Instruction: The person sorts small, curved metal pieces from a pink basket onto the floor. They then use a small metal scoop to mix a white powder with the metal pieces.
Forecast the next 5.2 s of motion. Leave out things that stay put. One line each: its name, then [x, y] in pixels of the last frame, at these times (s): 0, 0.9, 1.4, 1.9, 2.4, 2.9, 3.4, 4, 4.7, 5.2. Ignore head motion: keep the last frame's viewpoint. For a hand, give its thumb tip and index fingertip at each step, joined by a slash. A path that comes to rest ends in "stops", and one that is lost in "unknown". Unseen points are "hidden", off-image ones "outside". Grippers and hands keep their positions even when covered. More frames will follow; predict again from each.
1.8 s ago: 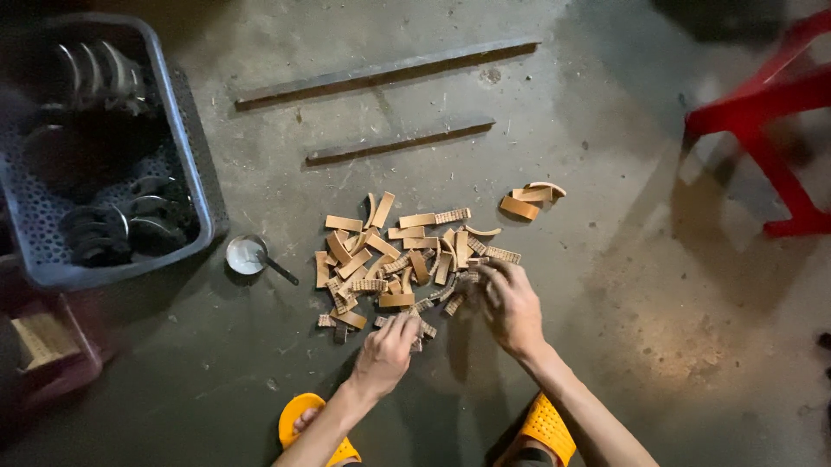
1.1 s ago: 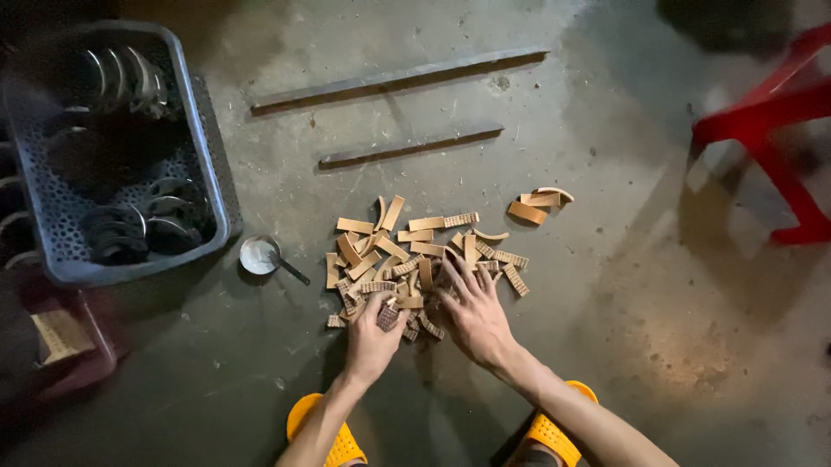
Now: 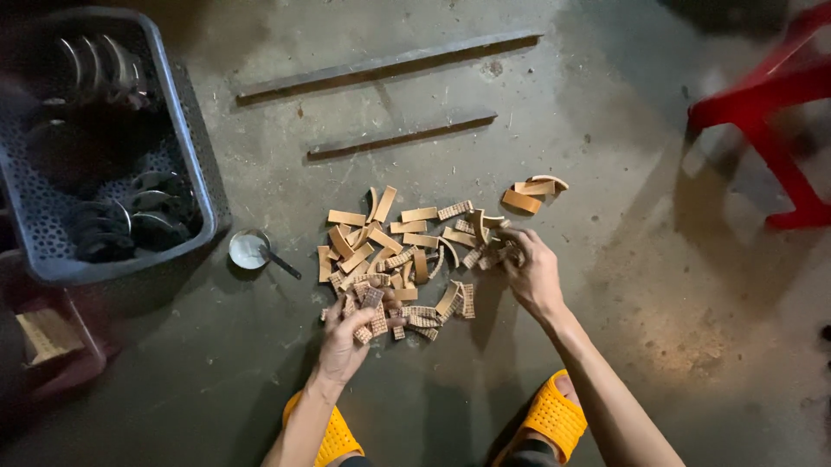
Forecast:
dark brown ribbed curved piece: [371, 300] [344, 307] [315, 330] [289, 333] [313, 322] [364, 322] [422, 294] hidden hidden [593, 193]
handful of tan ribbed curved pieces: [371, 326] [341, 333] [309, 349] [324, 347] [340, 346] [357, 344] [395, 323] [401, 317] [412, 316] [588, 191]
left hand: [376, 309]/[377, 281] [344, 326]/[350, 288] [326, 326]/[324, 330] [322, 322]/[310, 323] [336, 321]/[326, 310] [347, 316]/[371, 298] [390, 297]/[408, 273] [395, 287]/[420, 271] [409, 290]/[427, 278] [388, 299]/[405, 294]
right hand: [502, 258]/[499, 235] [502, 259]/[498, 253] [419, 283]/[409, 269] [401, 339]/[396, 327] [458, 282]/[454, 272] [481, 302]/[480, 285] [416, 313]/[430, 288] [442, 310]/[439, 274] [429, 295]/[436, 284] [569, 194]/[579, 183]

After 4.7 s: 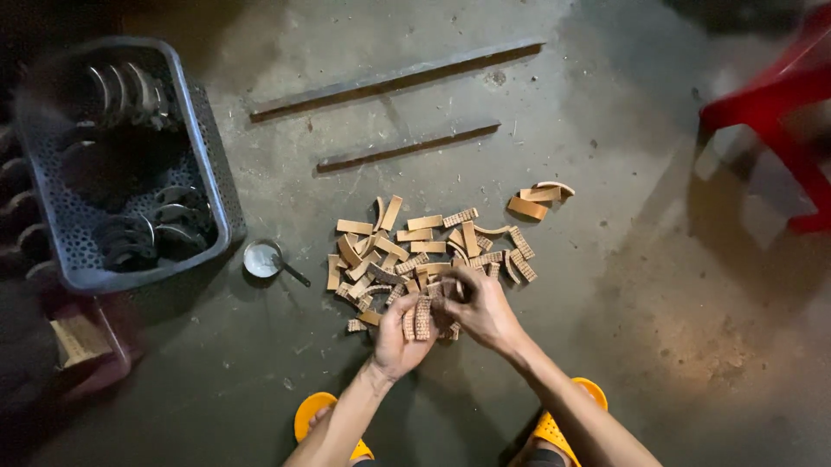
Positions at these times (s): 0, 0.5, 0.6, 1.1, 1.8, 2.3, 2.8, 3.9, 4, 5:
dark brown ribbed curved piece: hidden [595, 198] [601, 163] [605, 166] stops
handful of tan ribbed curved pieces: [418, 319] [589, 195] [598, 157] [564, 170] stops
left hand: [416, 295]/[433, 282] [395, 303]/[412, 299] [392, 294]/[414, 288] [520, 275]/[503, 227] [437, 278]/[460, 267] [415, 266]/[414, 261] [429, 275]/[430, 267] [415, 262]/[415, 259] [414, 263]/[414, 261] [438, 319]/[430, 311]
right hand: [434, 299]/[441, 288] [573, 197]/[584, 186] [587, 173]/[598, 154] [508, 253]/[502, 240] [533, 230]/[530, 212] [510, 255]/[511, 243] [490, 257]/[491, 246] [487, 300]/[490, 300] [477, 304]/[482, 302] [523, 247]/[525, 232]

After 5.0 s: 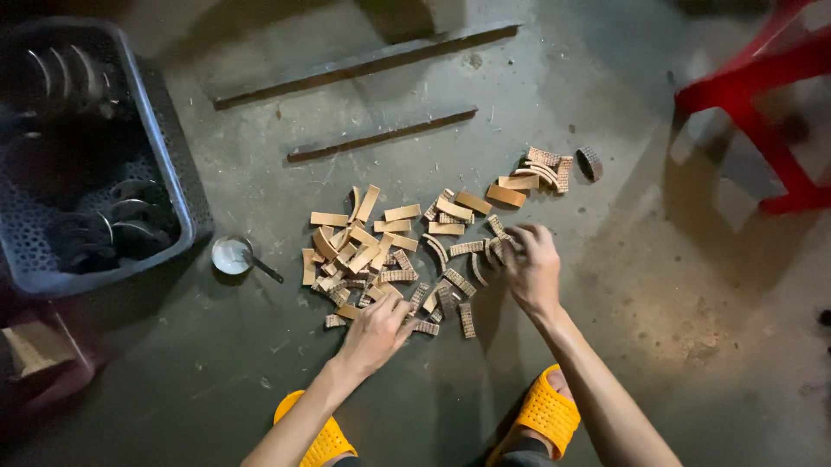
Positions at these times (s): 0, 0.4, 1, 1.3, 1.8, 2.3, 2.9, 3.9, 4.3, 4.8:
tan ribbed curved piece: hidden hidden hidden hidden [320, 325] [326, 325] [334, 335] [562, 189] [569, 163] [569, 163]
left hand: [417, 321]/[409, 313] [372, 320]/[370, 314] [318, 322]/[315, 314] [314, 311]/[310, 302] [301, 314]/[299, 308] [325, 335]/[326, 321] [319, 350]/[318, 333] [371, 328]/[374, 308] [376, 295]/[379, 281] [350, 294]/[350, 281]
right hand: [501, 244]/[503, 230] [462, 236]/[463, 225] [407, 291]/[405, 268] [384, 268]/[389, 246] [414, 228]/[428, 222] [396, 250]/[398, 231] [357, 323]/[359, 307] [573, 191]/[569, 188] [473, 218]/[482, 203] [507, 232]/[508, 233]

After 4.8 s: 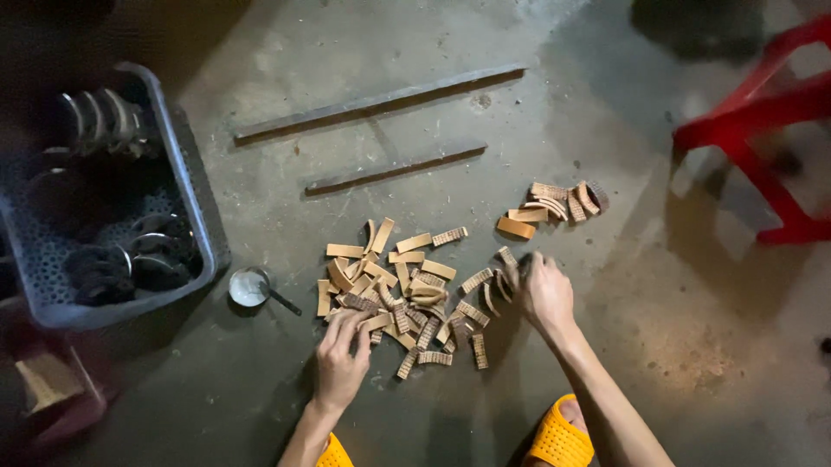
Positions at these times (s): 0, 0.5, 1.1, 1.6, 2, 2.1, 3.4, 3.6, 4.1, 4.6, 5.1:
small metal cup of white paste: [249, 287] [249, 287] [249, 287] [249, 287] [233, 287] [235, 287] [346, 369] [330, 385] [336, 369] [362, 352] [367, 338]
black stirring stick: [283, 301] [283, 301] [283, 301] [283, 301] [283, 301] [283, 301] [393, 321] [404, 322] [413, 335] [406, 314] [400, 343]
heap of tan curved pieces: [409, 292] [400, 300] [400, 301] [295, 319] stops
left hand: [368, 327]/[369, 313] [373, 326]/[349, 298] [389, 309]/[375, 287] [339, 336]/[321, 303] [282, 288]/[218, 282] [277, 287]/[218, 284] [303, 333]/[368, 324] [283, 349]/[349, 333] [310, 338]/[360, 326] [330, 323]/[374, 310] [333, 316]/[379, 302]
right hand: [522, 264]/[522, 264] [436, 251]/[435, 241] [373, 267]/[351, 244] [464, 279]/[437, 267] [309, 350]/[331, 332] [278, 342]/[307, 311] [421, 334]/[392, 310] [397, 354]/[415, 343] [405, 382]/[421, 384] [385, 356]/[413, 357] [383, 379]/[398, 378]

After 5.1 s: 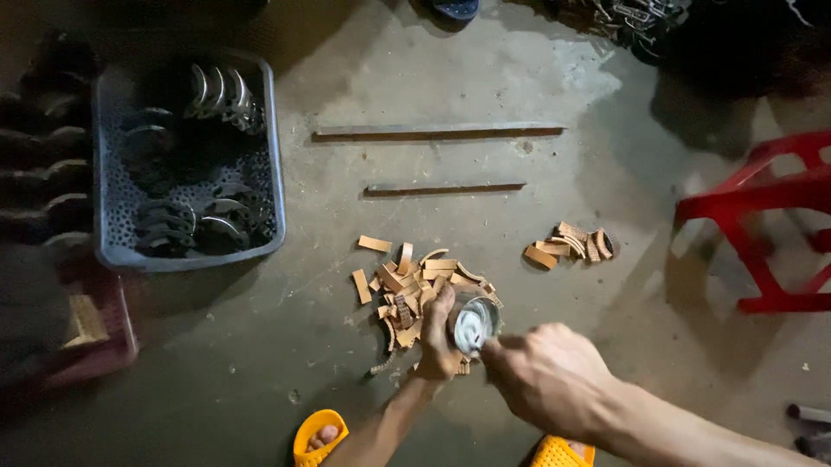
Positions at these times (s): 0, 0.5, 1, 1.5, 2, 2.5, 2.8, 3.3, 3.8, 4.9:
small metal cup of white paste: [474, 323] [478, 323] [477, 319] [464, 319] [481, 317] [465, 302] [474, 307] [475, 308] [477, 300] [465, 299]
black stirring stick: [480, 341] [483, 343] [484, 318] [478, 348] [489, 313] [490, 311] [496, 289] [488, 299] [492, 292] [475, 315]
left hand: [444, 300]/[482, 295] [450, 295]/[489, 295] [489, 312]/[476, 291] [444, 304]/[477, 284] [455, 276]/[493, 282] [454, 281]/[474, 271] [451, 289]/[466, 275] [447, 272]/[486, 275] [449, 273]/[482, 269] [437, 271]/[463, 272]
right hand: [495, 356]/[504, 359] [504, 357]/[511, 360] [490, 336]/[509, 349] [492, 343]/[500, 370] [541, 317]/[530, 315] [507, 327]/[506, 330] [522, 298]/[524, 307] [521, 321]/[515, 297] [520, 305]/[518, 299] [517, 324]/[518, 324]

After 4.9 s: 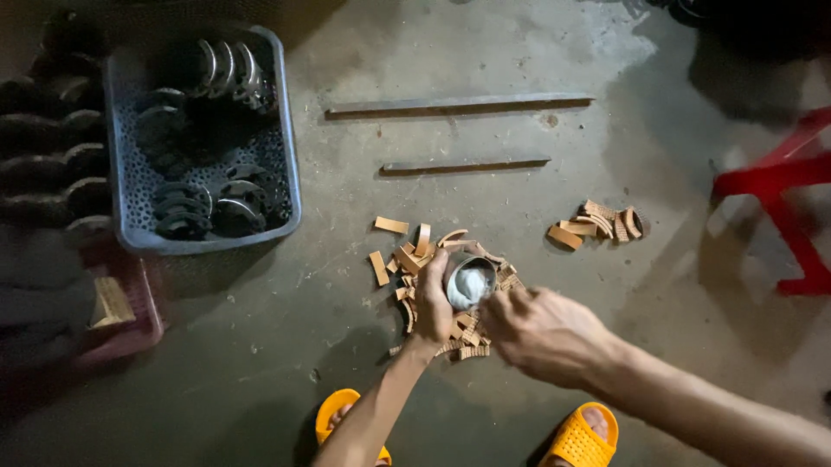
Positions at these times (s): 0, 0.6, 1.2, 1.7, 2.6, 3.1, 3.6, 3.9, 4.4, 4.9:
small metal cup of white paste: [469, 283] [468, 278] [461, 286] [467, 289] [472, 290] [473, 291] [477, 304] [472, 298] stops
black stirring stick: [480, 297] [495, 267] [469, 302] [466, 301] [481, 318] [489, 290] [490, 298] [487, 290] [480, 308] [483, 306]
left hand: [439, 254]/[468, 254] [448, 260]/[468, 243] [436, 257]/[468, 251] [458, 273]/[468, 260] [453, 262]/[488, 259] [450, 270]/[481, 267] [458, 276]/[490, 283] [478, 291]/[471, 265] [453, 270]/[486, 271] [450, 269]/[481, 270]
right hand: [524, 310]/[524, 309] [510, 287]/[517, 288] [497, 322]/[505, 307] [490, 311]/[500, 308] [481, 316]/[493, 321] [507, 307]/[515, 307] [505, 303]/[517, 307] [506, 305]/[508, 296] [505, 318]/[510, 328] [500, 317]/[509, 323]

